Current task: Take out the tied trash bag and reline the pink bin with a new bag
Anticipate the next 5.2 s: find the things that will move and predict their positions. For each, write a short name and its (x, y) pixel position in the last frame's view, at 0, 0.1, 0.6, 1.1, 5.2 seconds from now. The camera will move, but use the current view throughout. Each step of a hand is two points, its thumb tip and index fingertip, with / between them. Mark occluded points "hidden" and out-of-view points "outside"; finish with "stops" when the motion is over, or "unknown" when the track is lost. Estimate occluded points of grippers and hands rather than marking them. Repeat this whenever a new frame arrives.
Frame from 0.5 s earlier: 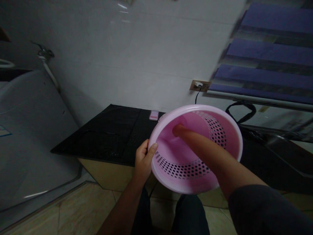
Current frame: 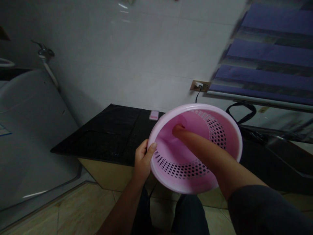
left hand: (156, 142)/(157, 147) (156, 142)/(157, 146) (156, 142)/(157, 146) (156, 142)/(156, 145) (152, 152)/(155, 151)

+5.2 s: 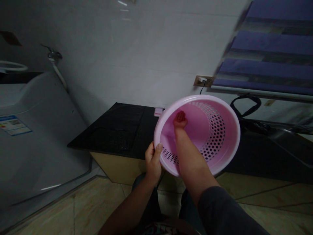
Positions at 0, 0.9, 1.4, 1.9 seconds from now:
right hand: (184, 117)/(182, 116) (178, 113)/(177, 119) unknown

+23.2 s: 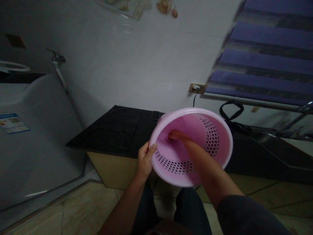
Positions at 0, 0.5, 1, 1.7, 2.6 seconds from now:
left hand: (156, 143)/(158, 144) (155, 147)/(156, 146) (156, 146)/(158, 146) (161, 141)/(160, 142) (165, 135)/(162, 135)

